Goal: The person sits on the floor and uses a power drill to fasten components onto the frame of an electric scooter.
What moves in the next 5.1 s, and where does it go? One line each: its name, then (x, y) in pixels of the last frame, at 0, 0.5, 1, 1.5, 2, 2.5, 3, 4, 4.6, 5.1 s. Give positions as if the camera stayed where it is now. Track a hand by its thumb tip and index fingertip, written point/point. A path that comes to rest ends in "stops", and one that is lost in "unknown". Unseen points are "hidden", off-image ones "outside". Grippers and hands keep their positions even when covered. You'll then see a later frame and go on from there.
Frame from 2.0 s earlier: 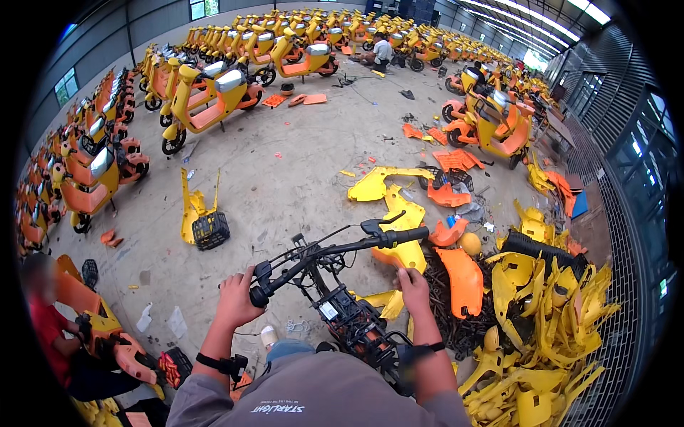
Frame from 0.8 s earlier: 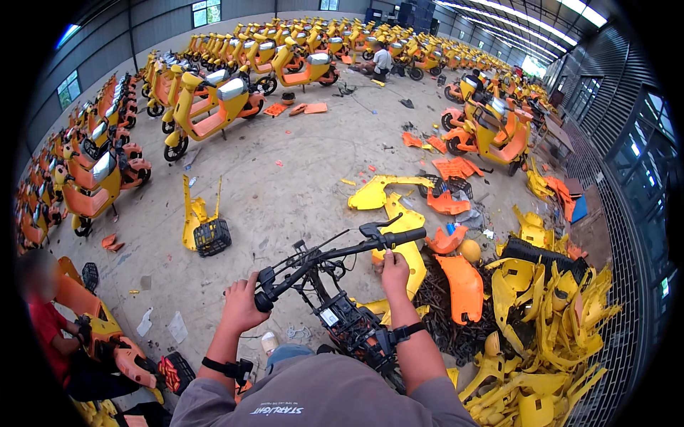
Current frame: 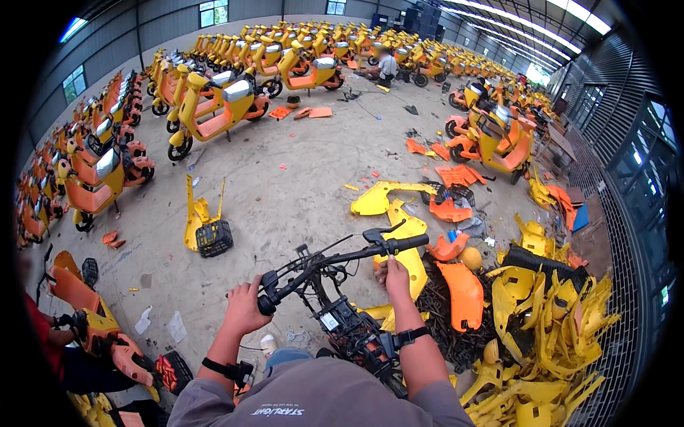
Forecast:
stripped black scooter frame with handlebar: (339, 316) (337, 314) (338, 314) (337, 313) (341, 313) (317, 320) (305, 327) (339, 308) stops
small metal hex key: (389, 253) (387, 253) (388, 252) (387, 258) (385, 257) (390, 261) (387, 263) (382, 268) (380, 259) (383, 285)
left hand: (269, 314)/(259, 277) (269, 315)/(258, 277) (267, 316)/(258, 276) (264, 315)/(255, 278) (266, 315)/(255, 276) (262, 307)/(258, 271) (254, 289)/(260, 253) (251, 296)/(253, 255) stops
right hand: (392, 256)/(381, 265) (391, 256)/(381, 265) (389, 256)/(379, 264) (388, 261)/(383, 266) (387, 260)/(377, 269) (394, 264)/(386, 267) (393, 268)/(383, 270) (381, 269)/(373, 276) (381, 260)/(372, 265) (389, 284)/(380, 288)

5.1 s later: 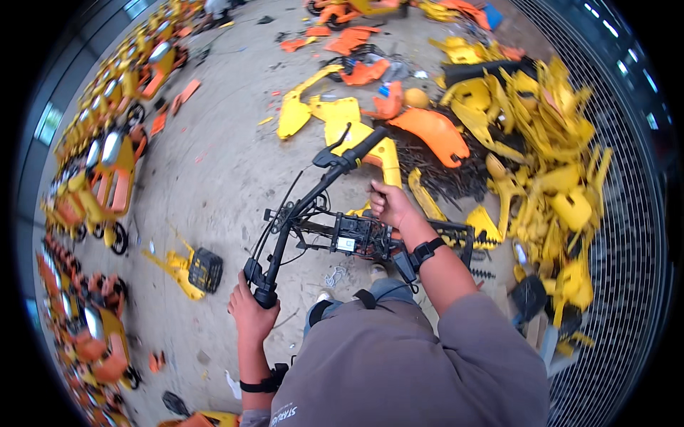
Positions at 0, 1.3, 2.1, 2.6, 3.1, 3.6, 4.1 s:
stripped black scooter frame with handlebar: (352, 235) (350, 270) (355, 269) (369, 271) (395, 275) (396, 263) (386, 249)
small metal hex key: (370, 186) (442, 330) (433, 355) (428, 369) (435, 356) (443, 342) (450, 328)
left hand: (275, 303)/(239, 272) (264, 288)/(245, 242) (256, 291)/(235, 249) (267, 291)/(256, 246) (321, 295)/(305, 250) (292, 301)/(273, 261) (298, 304)/(278, 262)
right hand: (374, 181)/(369, 191) (450, 331)/(446, 330) (431, 375)/(430, 371) (436, 370)/(433, 367) (451, 332)/(450, 333) (451, 357)/(449, 358) (452, 327)/(449, 325)

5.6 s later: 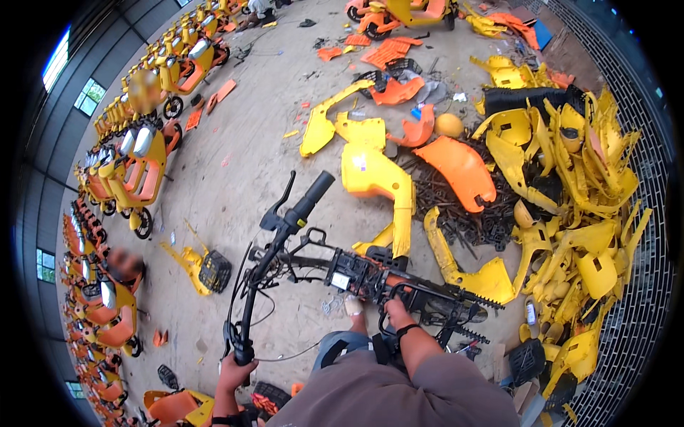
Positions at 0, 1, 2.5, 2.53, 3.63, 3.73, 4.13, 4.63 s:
stripped black scooter frame with handlebar: (346, 272) (337, 271) (340, 256) (340, 255) (359, 275) (366, 280) (370, 278) (353, 254)
left hand: (255, 362)/(247, 359) (265, 367)/(259, 367) (263, 331)/(261, 331) (265, 331)/(263, 332) (243, 312)/(245, 308) (243, 310)/(245, 306) (224, 285)/(220, 280) (199, 283)/(188, 267)
right hand: (384, 307)/(384, 294) (387, 309)/(388, 295) (403, 290)/(407, 276) (403, 289)/(405, 276) (442, 395)/(447, 387) (443, 393)/(448, 387) (430, 387)/(428, 386) (449, 405)/(447, 406)

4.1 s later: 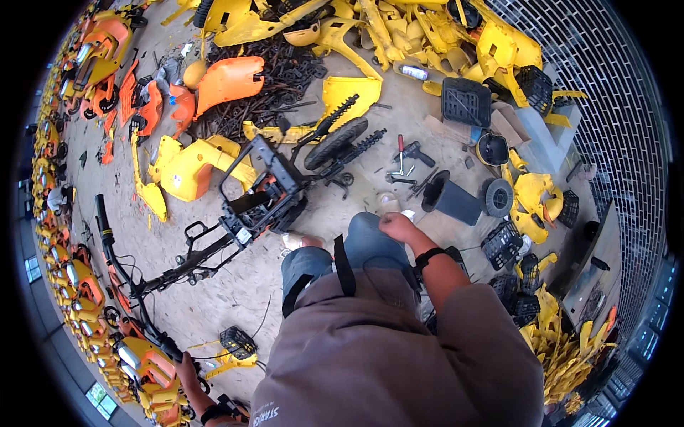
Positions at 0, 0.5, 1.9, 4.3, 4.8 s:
stripped black scooter frame with handlebar: (242, 226) (235, 224) (195, 270) hidden (214, 291)
black plastic tub: (452, 199) (453, 196) (314, 268) hidden hidden
left hand: (184, 352)/(184, 352) (182, 368)/(170, 369) (175, 381)/(170, 379) unknown
right hand: (385, 225)/(385, 225) (452, 205)/(454, 207) (328, 257)/(329, 253) (260, 246)/(256, 247) (197, 251)/(192, 251)

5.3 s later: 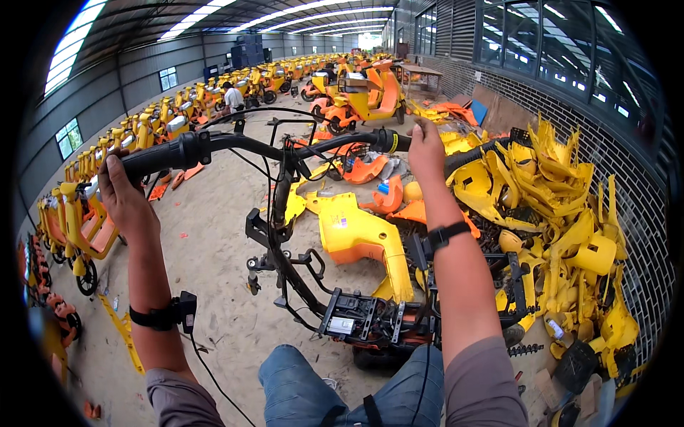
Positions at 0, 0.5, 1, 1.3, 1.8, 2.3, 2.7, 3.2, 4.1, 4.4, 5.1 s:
stripped black scooter frame with handlebar: (346, 315) (349, 316) (345, 313) (347, 309) (346, 307) (338, 306) (334, 306) (334, 312) (330, 314) (331, 317) (338, 317)
left hand: (108, 160)/(115, 152) (340, 135)/(338, 123) (363, 138)/(339, 143) (359, 137)/(336, 143) (359, 138)/(337, 144) (361, 137)/(341, 142) (367, 137)/(345, 142) (367, 137)/(346, 140) (370, 136)/(349, 138) (369, 139)/(349, 135) (375, 154)/(386, 124)
right hand: (415, 127)/(415, 121) (409, 135)/(407, 129) (410, 132)/(410, 127) (391, 154)/(390, 142) (385, 154)/(387, 150) (387, 154)/(389, 154) (389, 155)/(393, 154) (385, 150)/(388, 148) (387, 151)/(390, 149) (388, 152)/(396, 148) (387, 149)/(390, 150)

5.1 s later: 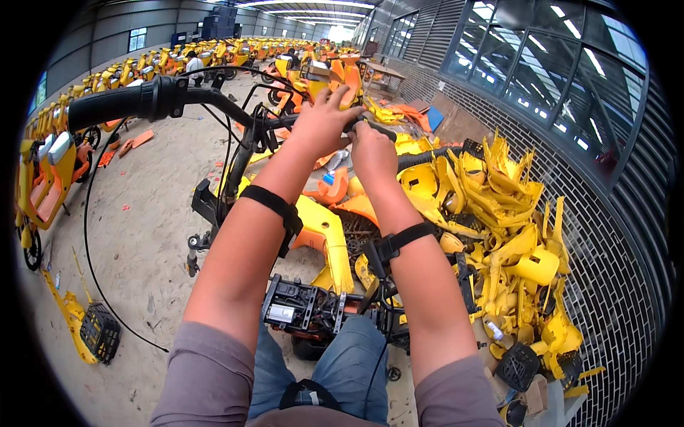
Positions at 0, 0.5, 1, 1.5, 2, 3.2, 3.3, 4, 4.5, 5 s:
left hand: (343, 138)/(359, 110) (347, 135)/(353, 128) stops

